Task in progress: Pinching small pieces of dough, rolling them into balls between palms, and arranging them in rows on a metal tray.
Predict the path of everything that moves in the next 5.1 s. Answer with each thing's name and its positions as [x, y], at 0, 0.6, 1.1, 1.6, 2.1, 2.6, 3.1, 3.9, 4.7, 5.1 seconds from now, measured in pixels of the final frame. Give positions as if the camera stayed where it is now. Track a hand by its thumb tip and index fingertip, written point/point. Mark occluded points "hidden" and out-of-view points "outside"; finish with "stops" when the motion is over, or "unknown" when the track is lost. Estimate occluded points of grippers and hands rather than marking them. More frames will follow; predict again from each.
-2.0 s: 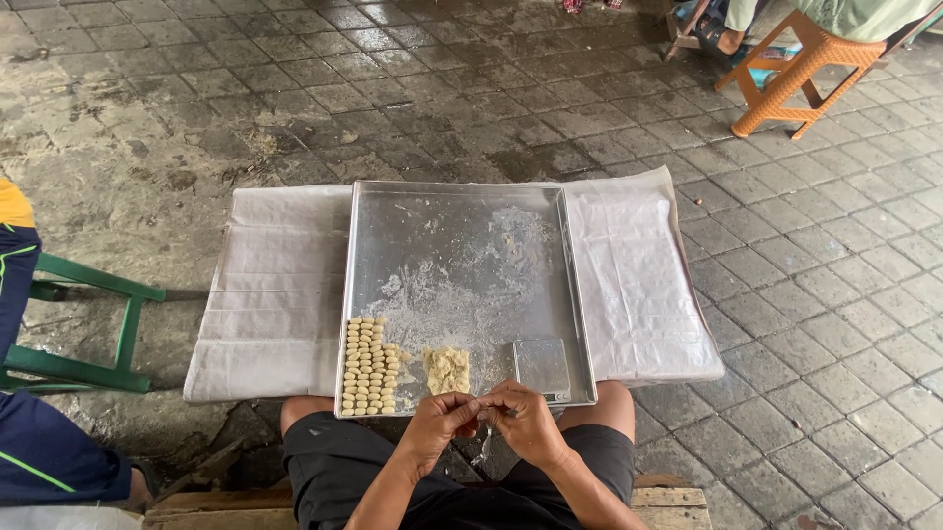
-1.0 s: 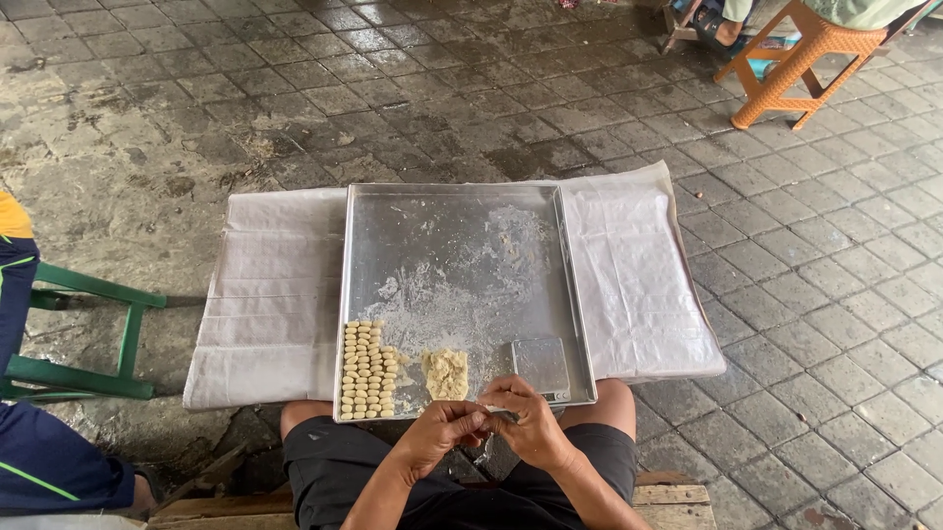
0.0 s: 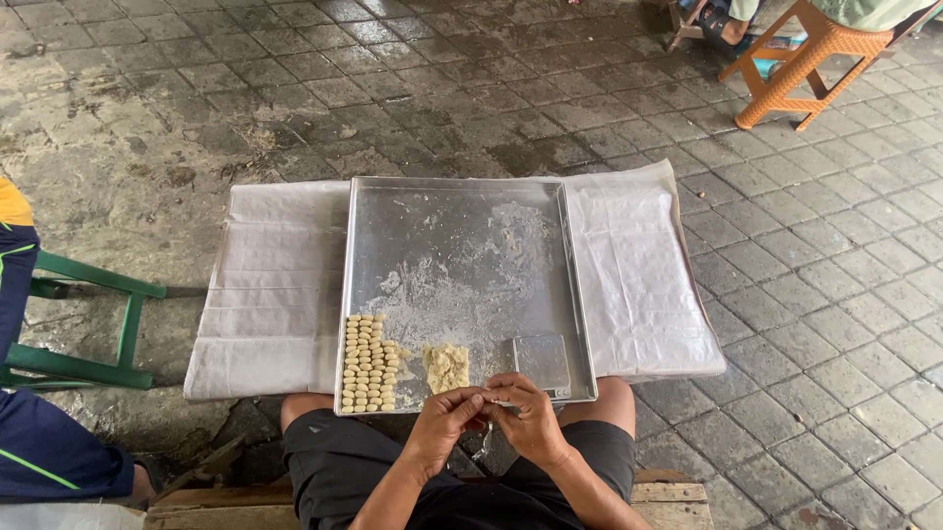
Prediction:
left hand: [482, 401]/[493, 395] [477, 400]/[480, 373] [480, 402]/[482, 374] [478, 405]/[476, 372] [482, 409]/[485, 380] stops

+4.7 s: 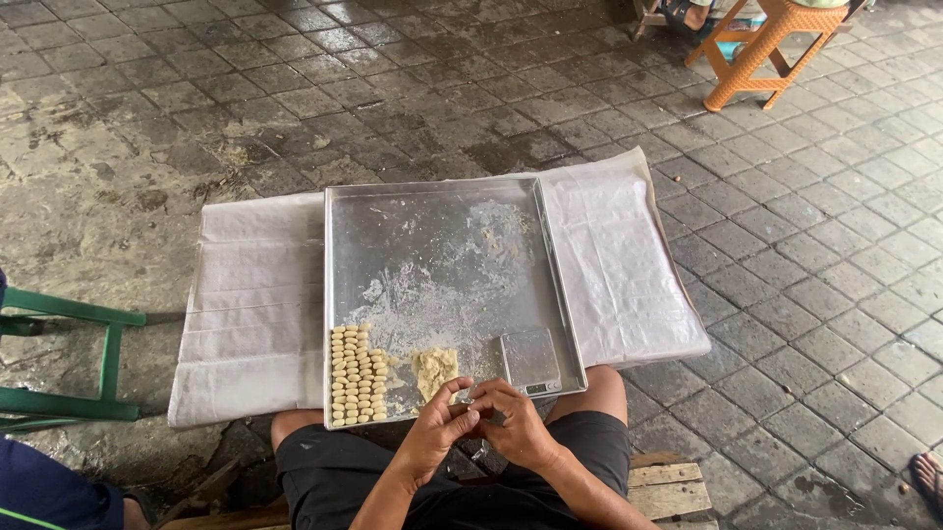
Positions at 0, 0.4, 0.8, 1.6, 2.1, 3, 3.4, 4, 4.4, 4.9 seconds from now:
left hand: [477, 412]/[474, 381] [475, 409]/[473, 382] [492, 411]/[492, 362] [484, 413]/[473, 345] [494, 430]/[481, 353] [505, 425]/[484, 341] [507, 425]/[485, 339] [468, 401]/[451, 323] [464, 389]/[450, 314] [480, 395]/[470, 328]
right hand: [474, 419]/[467, 410] [469, 416]/[466, 406] [489, 352]/[479, 314] [517, 378]/[503, 309] [513, 391]/[501, 316] [518, 361]/[490, 317] [534, 374]/[506, 313] [506, 412]/[481, 349] [498, 409]/[472, 343] [539, 333]/[497, 301]

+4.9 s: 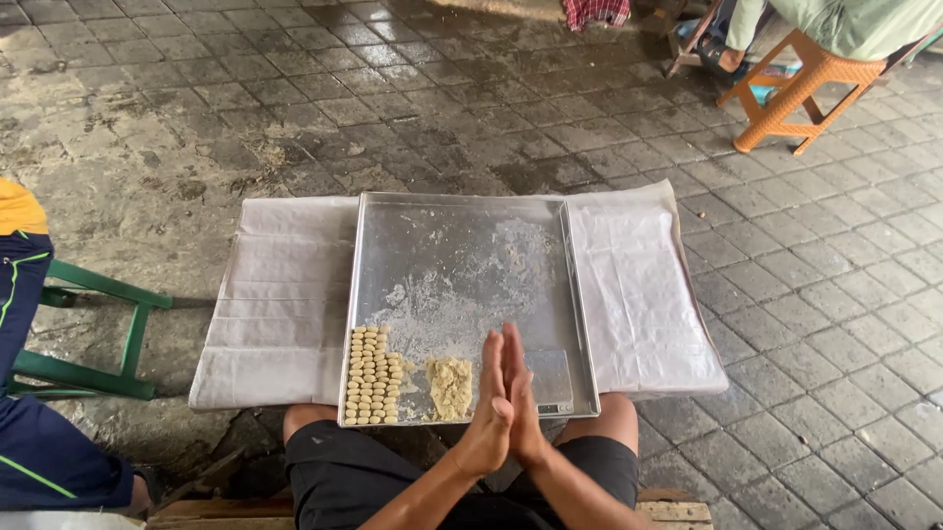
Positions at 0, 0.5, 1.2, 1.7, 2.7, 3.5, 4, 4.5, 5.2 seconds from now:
left hand: [500, 404]/[493, 339] [493, 399]/[495, 353] [474, 400]/[475, 352] [474, 414]/[481, 367] [449, 381]/[493, 392] [485, 421]/[480, 392] [491, 417]/[488, 395] [451, 392]/[466, 366] [453, 389]/[493, 396]
right hand: [559, 352]/[520, 317] [515, 377]/[509, 333] [507, 421]/[509, 370] [502, 399]/[506, 352] [471, 442]/[460, 415] [476, 425]/[470, 408] [486, 424]/[480, 390] [491, 360]/[486, 331] [470, 448]/[459, 403]

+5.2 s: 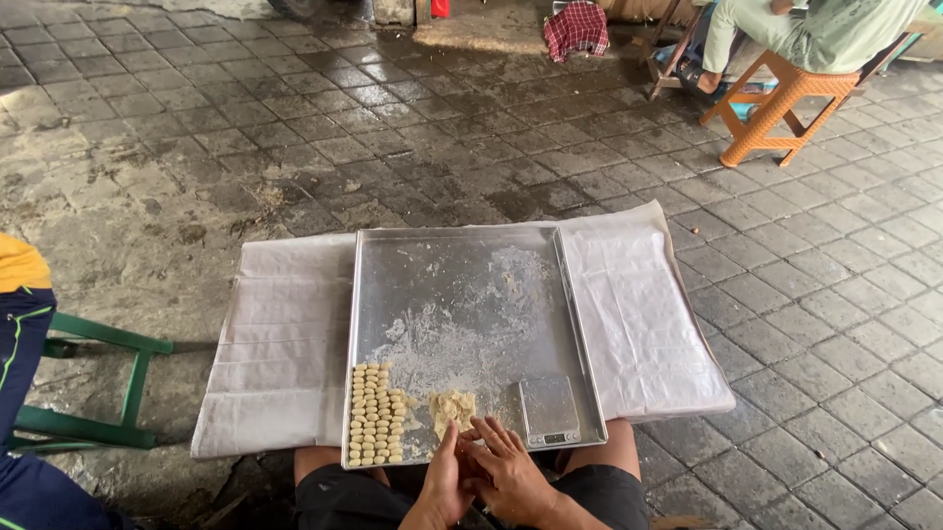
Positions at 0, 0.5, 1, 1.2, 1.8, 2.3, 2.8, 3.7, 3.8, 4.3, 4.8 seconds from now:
small oval dough piece: hidden hidden [462, 446] [412, 397] hidden hidden [393, 384] stops
left hand: [453, 421]/[494, 426] [457, 425]/[478, 429] [467, 445]/[470, 437] [423, 399]/[425, 397] [416, 391]/[406, 388] [393, 390]/[396, 397] [455, 416]/[455, 408] [427, 394]/[442, 389] [446, 393]/[447, 415] [443, 418]/[444, 410] [472, 430]/[474, 435]
right hand: [474, 482]/[460, 436] [475, 461]/[466, 448] [477, 466]/[478, 447] [484, 469]/[486, 447] [503, 472]/[505, 455] [497, 477]/[496, 459] [485, 475]/[483, 456] [460, 425]/[451, 411] [460, 431]/[454, 406] [451, 433]/[451, 399] [477, 441]/[468, 429]

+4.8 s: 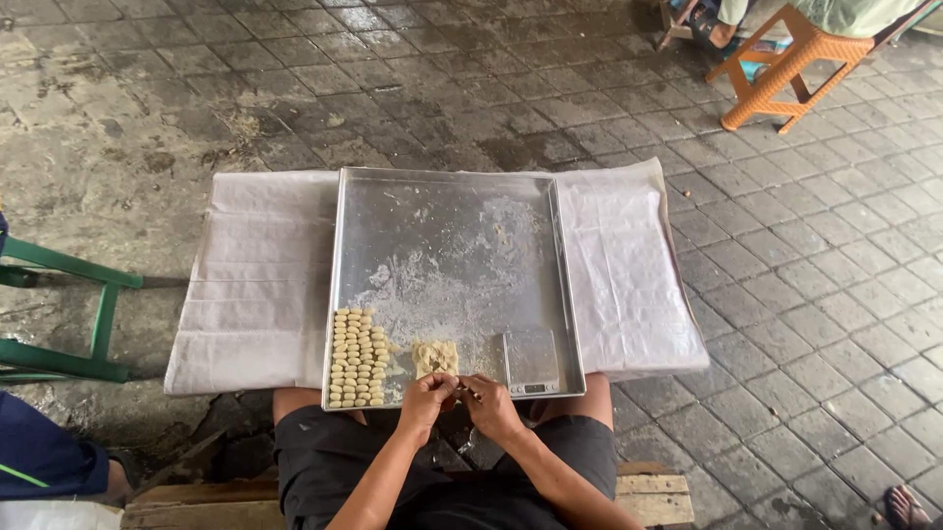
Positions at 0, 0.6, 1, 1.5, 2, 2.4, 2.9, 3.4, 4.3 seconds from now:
small pinch of dough: [457, 389] [467, 400] [473, 398] [519, 380] [533, 367] [536, 370] [471, 421] [479, 429] [467, 429]
left hand: [456, 378]/[458, 382] [466, 401]/[470, 404] [471, 397]/[472, 396] [466, 405]/[464, 390] [454, 410]/[453, 400] [458, 412]/[457, 402] [473, 420]/[481, 420] [480, 427]/[489, 442] [471, 426]/[488, 424]
right hand: [460, 388]/[452, 377] [471, 407]/[467, 396] [478, 402]/[475, 394] [510, 378]/[507, 372] [551, 371]/[548, 359] [531, 371]/[531, 364] [484, 427]/[474, 414] [484, 432]/[479, 417] [475, 430]/[464, 415]

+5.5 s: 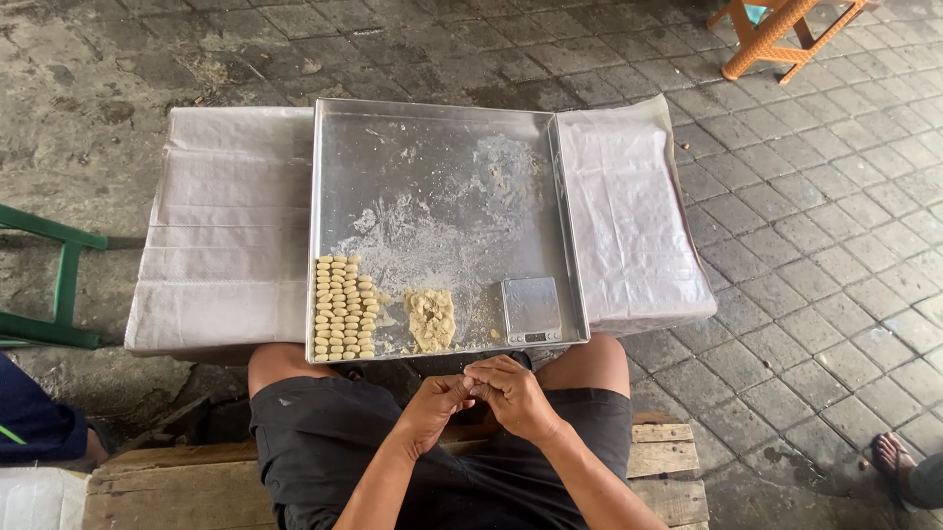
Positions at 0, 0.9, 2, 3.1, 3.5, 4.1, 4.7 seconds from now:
left hand: [473, 381]/[487, 389] [474, 381]/[479, 402] [475, 391]/[489, 400] [471, 399]/[487, 400] stops
right hand: [473, 387]/[466, 369] [474, 390]/[470, 378] [471, 400]/[460, 381] [466, 402]/[461, 387] [476, 394]/[467, 387] [468, 407]/[457, 386] [479, 397]/[461, 385]

